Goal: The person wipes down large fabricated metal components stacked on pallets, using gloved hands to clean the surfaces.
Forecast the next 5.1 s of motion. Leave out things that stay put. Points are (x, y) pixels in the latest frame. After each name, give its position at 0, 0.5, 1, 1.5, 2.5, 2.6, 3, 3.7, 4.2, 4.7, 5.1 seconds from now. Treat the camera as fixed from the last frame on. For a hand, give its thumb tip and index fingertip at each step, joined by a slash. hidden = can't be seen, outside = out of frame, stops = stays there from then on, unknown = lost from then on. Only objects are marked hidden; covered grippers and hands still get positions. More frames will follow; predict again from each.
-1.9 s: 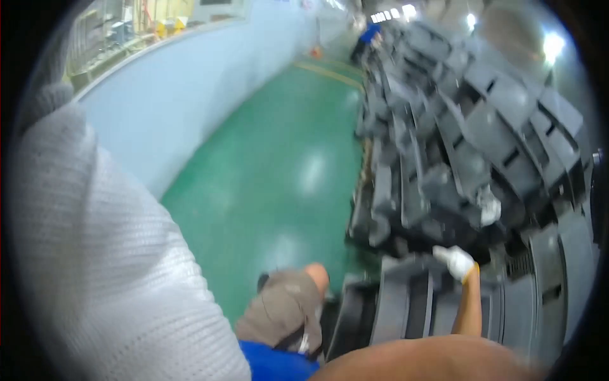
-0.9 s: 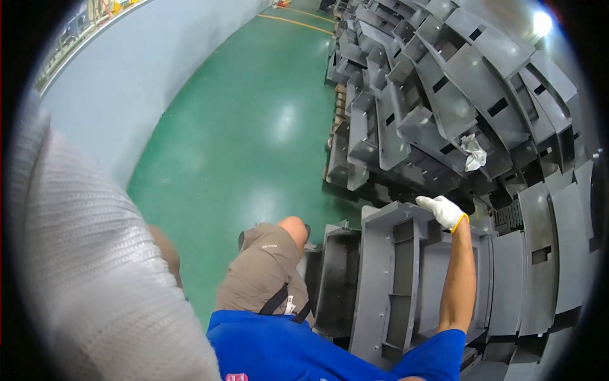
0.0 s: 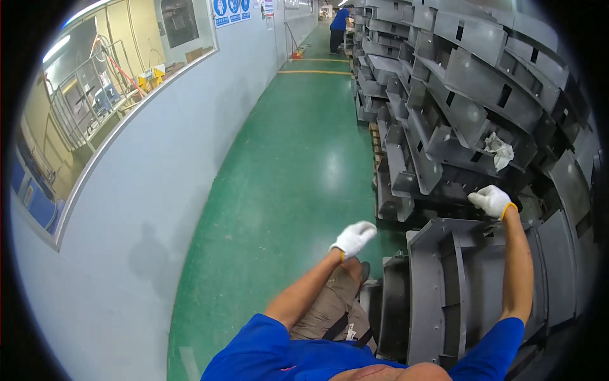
left hand: (375, 230)/(374, 227) (376, 233)/(376, 238) stops
right hand: (473, 198)/(480, 204) (476, 210)/(481, 215) (476, 210)/(481, 215) (476, 212)/(480, 216) (482, 206)/(483, 210) (481, 205)/(483, 210) (479, 199)/(484, 209) (481, 208)/(481, 210) (485, 193)/(483, 206) (484, 190)/(483, 208) (484, 181)/(484, 207)

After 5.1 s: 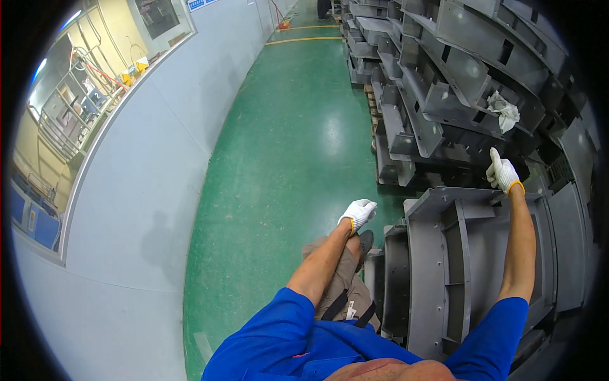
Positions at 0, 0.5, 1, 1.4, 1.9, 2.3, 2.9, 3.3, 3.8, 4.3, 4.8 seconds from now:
right hand: (494, 148)/(494, 177) (494, 158)/(492, 171) (495, 164)/(492, 168) (499, 148)/(498, 166) (497, 165)/(493, 166) (494, 153)/(493, 164) (495, 157)/(492, 163) (496, 161)/(492, 164) (497, 144)/(495, 162) (496, 164)/(493, 165) (496, 158)/(494, 167)

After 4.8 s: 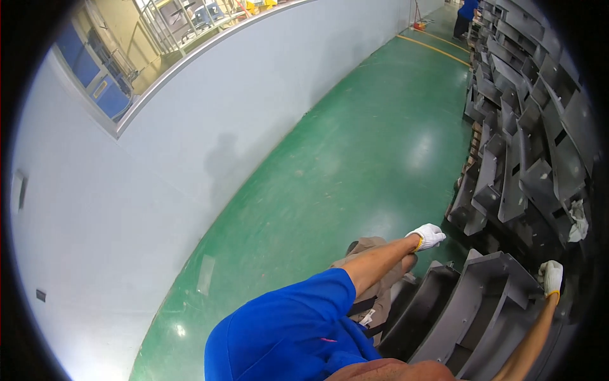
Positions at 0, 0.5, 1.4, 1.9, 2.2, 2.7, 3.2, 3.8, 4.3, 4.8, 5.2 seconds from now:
right hand: (549, 262)/(544, 269) (557, 250)/(546, 268) (547, 258)/(541, 267) (555, 252)/(542, 268) (547, 261)/(541, 267) (548, 257)/(541, 267) (555, 252)/(544, 265) (542, 268)/(539, 269) (553, 249)/(542, 269) (549, 257)/(541, 268) (543, 267)/(540, 268)

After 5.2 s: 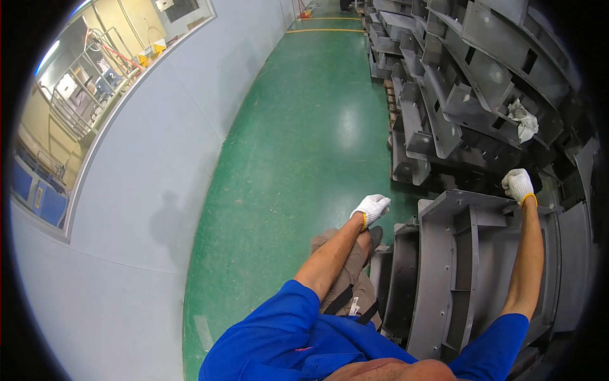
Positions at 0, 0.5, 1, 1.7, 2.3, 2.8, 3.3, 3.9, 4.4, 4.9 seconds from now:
right hand: (509, 181)/(506, 183) (510, 161)/(507, 183) (510, 168)/(507, 182) (507, 169)/(506, 183) (512, 163)/(508, 183) (508, 181)/(505, 183) (508, 179)/(505, 184) (513, 161)/(509, 184) stops

